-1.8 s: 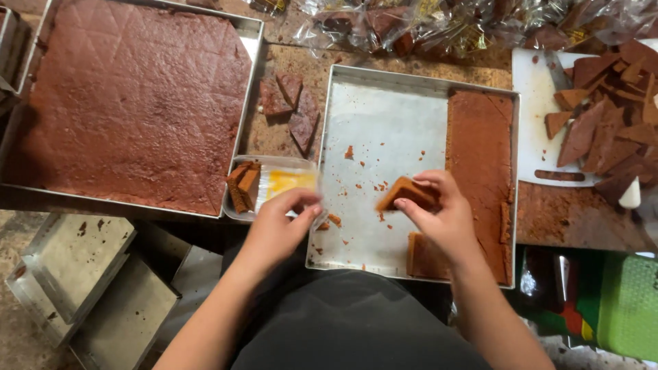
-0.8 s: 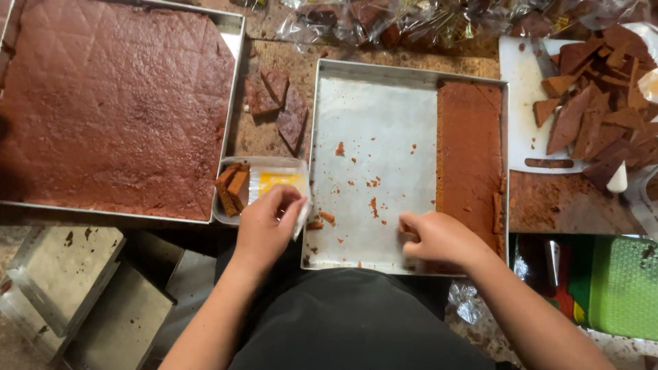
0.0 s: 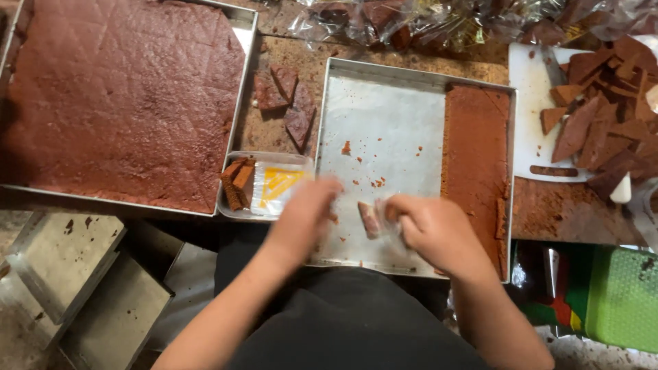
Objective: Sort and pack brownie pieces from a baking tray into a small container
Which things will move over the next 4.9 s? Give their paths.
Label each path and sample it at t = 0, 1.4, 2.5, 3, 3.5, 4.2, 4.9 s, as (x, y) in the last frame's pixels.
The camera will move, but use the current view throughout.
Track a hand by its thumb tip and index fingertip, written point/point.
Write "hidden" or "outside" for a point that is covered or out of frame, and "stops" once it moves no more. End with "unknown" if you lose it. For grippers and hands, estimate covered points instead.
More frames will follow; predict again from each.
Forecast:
triangular brownie piece: hidden hidden (355, 161) (324, 179) (402, 84) hidden hidden
triangular brownie piece: hidden hidden hidden hidden (359, 218) (336, 198) (343, 106)
left hand: (334, 207)/(341, 191) (339, 244)/(349, 237) (307, 207)/(302, 203) (304, 195)/(321, 166) (310, 203)/(313, 191) (324, 204)/(343, 174) (310, 204)/(311, 193)
right hand: (404, 218)/(388, 210) (453, 120)/(484, 103) (349, 173)/(345, 147) (342, 200)/(326, 182) (403, 161)/(400, 127) (341, 207)/(334, 191) (404, 190)/(374, 161)

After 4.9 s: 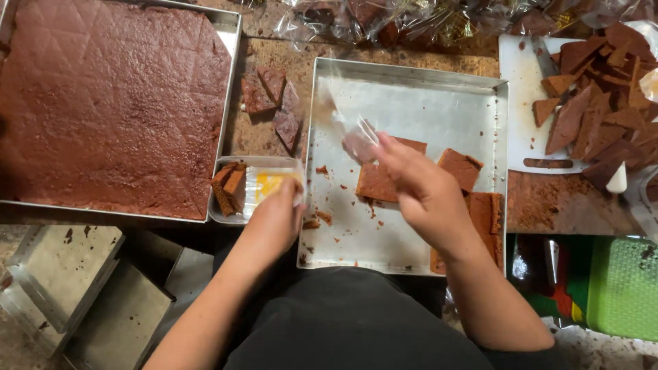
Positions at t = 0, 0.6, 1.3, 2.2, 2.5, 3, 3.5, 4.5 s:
cut brownie piece: (376, 182) (359, 188) (361, 184) (333, 175) (362, 68) hidden hidden hidden
square brownie piece: (411, 149) (411, 149) (411, 149) (411, 149) (411, 149) (379, 183) (329, 183) hidden
triangular brownie piece: hidden hidden hidden hidden hidden (404, 157) (404, 157) (382, 166)
left hand: (302, 206)/(303, 196) (304, 197)/(308, 190) (328, 207)/(336, 195) (341, 229)/(367, 206) (303, 206)/(302, 196) (296, 194)/(301, 188) (348, 229)/(370, 205) (304, 201)/(301, 195)
right hand: (395, 189)/(363, 162) (371, 207)/(371, 194) (386, 216)/(361, 198) (357, 203)/(357, 175) (400, 176)/(377, 151) (387, 189)/(396, 182) (355, 209)/(358, 196) (388, 179)/(394, 164)

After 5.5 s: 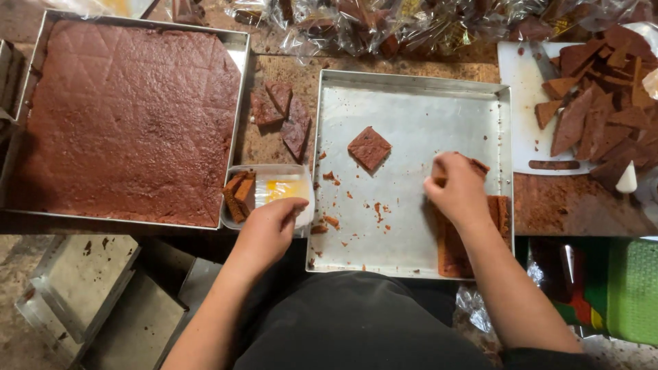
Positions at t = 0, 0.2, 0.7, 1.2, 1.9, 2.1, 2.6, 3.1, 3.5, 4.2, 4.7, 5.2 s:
cut brownie piece: (440, 185) (400, 188) (393, 189) (369, 185) (392, 225) hidden hidden hidden hidden hidden hidden hidden
square brownie piece: (475, 168) (475, 168) (475, 168) (475, 168) (475, 168) (444, 178) (395, 195) (394, 196) (401, 185) (400, 219) hidden hidden
cut brownie piece: (455, 213) (455, 213) (455, 213) (455, 213) (455, 213) (455, 213) (455, 213) (455, 213) (455, 213) (448, 206) (445, 202) (403, 198)
left hand: (298, 213)/(305, 206) (311, 209)/(309, 204) (353, 236)/(379, 214) (300, 207)/(303, 203) (327, 229)/(342, 212) (305, 212)/(302, 200) (308, 208)/(313, 201) (343, 242)/(360, 223) (308, 209)/(310, 201) (326, 215)/(331, 200) (267, 248)/(256, 243) (278, 253)/(268, 251)
right hand: (422, 187)/(429, 164) (399, 209)/(412, 200) (378, 225)/(365, 222) (362, 210)/(364, 190) (404, 208)/(383, 180) (435, 180)/(439, 144) (405, 198)/(412, 184) (382, 232)/(364, 221) (392, 198)/(399, 181) (425, 212)/(409, 186) (438, 212)/(446, 195) (407, 210)/(421, 203)

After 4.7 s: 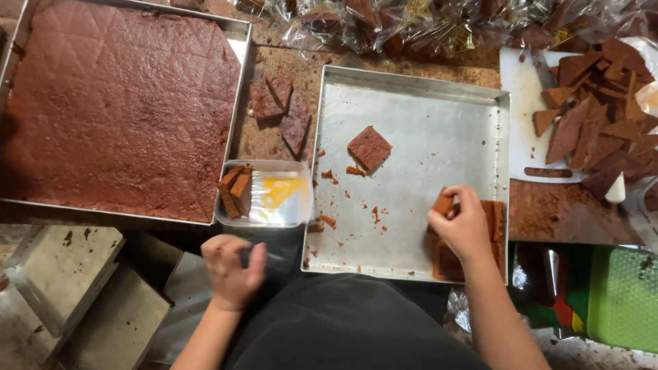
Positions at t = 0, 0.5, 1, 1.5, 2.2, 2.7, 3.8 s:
cut brownie piece: (444, 206) (402, 199) (402, 203) (382, 194) hidden hidden hidden
triangular brownie piece: hidden (385, 221) (385, 221) (385, 221) (385, 221) (327, 192) hidden
square brownie piece: (492, 220) (492, 220) (492, 220) (492, 220) (492, 220) (492, 220) (423, 197)
left hand: (263, 246)/(252, 240) (273, 251)/(263, 248) (269, 251)/(282, 259) (290, 216)/(312, 191) (301, 208)/(297, 204) (314, 200)/(327, 171) (296, 211)/(301, 204)
right hand: (436, 215)/(446, 198) (405, 212)/(419, 205) (407, 211)/(418, 201) (401, 218)/(397, 197) (391, 225)/(399, 176) (353, 217)/(340, 195) (436, 219)/(443, 201)

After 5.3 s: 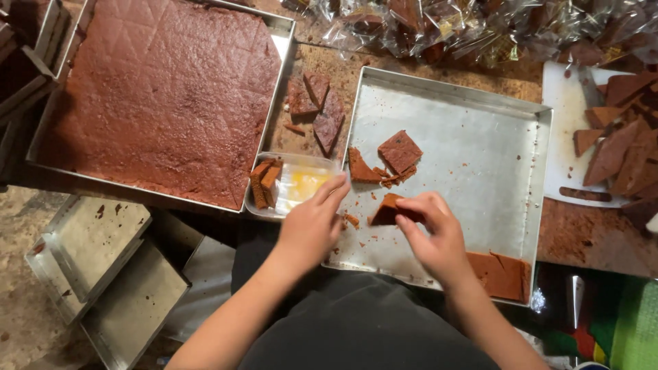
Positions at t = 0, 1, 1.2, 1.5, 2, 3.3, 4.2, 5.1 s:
triangular brownie piece: (361, 169) (369, 162) (352, 195) (391, 223) hidden hidden hidden hidden
cut brownie piece: (480, 273) (480, 273) (480, 273) (480, 273) (480, 273) (480, 273) (509, 75) hidden
cut brownie piece: (511, 279) (511, 279) (511, 279) (511, 279) (511, 279) (511, 279) (511, 279) (398, 207)
left hand: (334, 214)/(348, 186) (324, 199)/(328, 191) (333, 203)/(353, 174) (372, 237)/(406, 208) (334, 210)/(330, 206) (334, 209)/(331, 201) (330, 208)/(333, 200) (370, 221)/(389, 186)
right hand: (394, 222)/(392, 204) (378, 173)/(374, 156) (366, 217)/(354, 198) (394, 230)/(399, 196) (466, 237)/(495, 226) (435, 242)/(437, 216) (482, 232)/(490, 211) (403, 233)/(402, 200)

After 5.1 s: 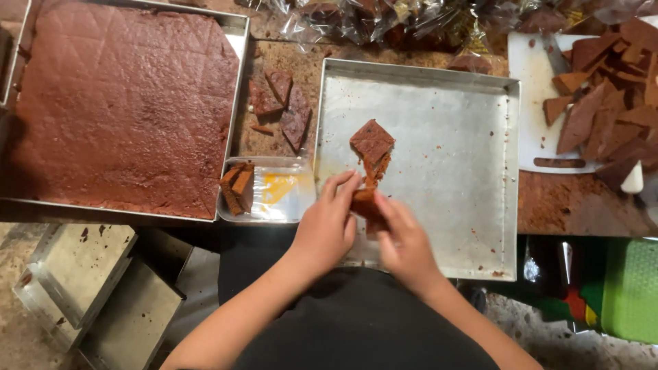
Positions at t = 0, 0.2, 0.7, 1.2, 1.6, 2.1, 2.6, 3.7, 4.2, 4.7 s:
diamond-shaped brownie piece: (372, 142) (372, 142) (372, 142) (370, 130) (370, 130) (370, 130) (370, 130) (351, 190) (403, 150) hidden
cut brownie piece: (366, 203) (360, 216) hidden hidden hidden hidden hidden hidden hidden hidden
triangular brownie piece: hidden hidden hidden (381, 156) (336, 188) (346, 189) (340, 158) hidden hidden hidden
left hand: (347, 218)/(362, 181) (352, 220)/(361, 179) (305, 209)/(307, 201) (302, 205)/(304, 201) (302, 196)/(305, 186) (306, 194)/(309, 190) (336, 212)/(348, 191) (338, 206)/(356, 171) (319, 201)/(316, 177) (301, 210)/(310, 195)
right hand: (382, 226)/(377, 194) (374, 228)/(358, 194) (374, 169)/(378, 135) (390, 166)/(397, 153) (352, 206)/(348, 184) (366, 203)/(357, 184) (357, 175)/(361, 178) (353, 200)/(351, 197) (416, 186)/(396, 157) (367, 235)/(361, 222)

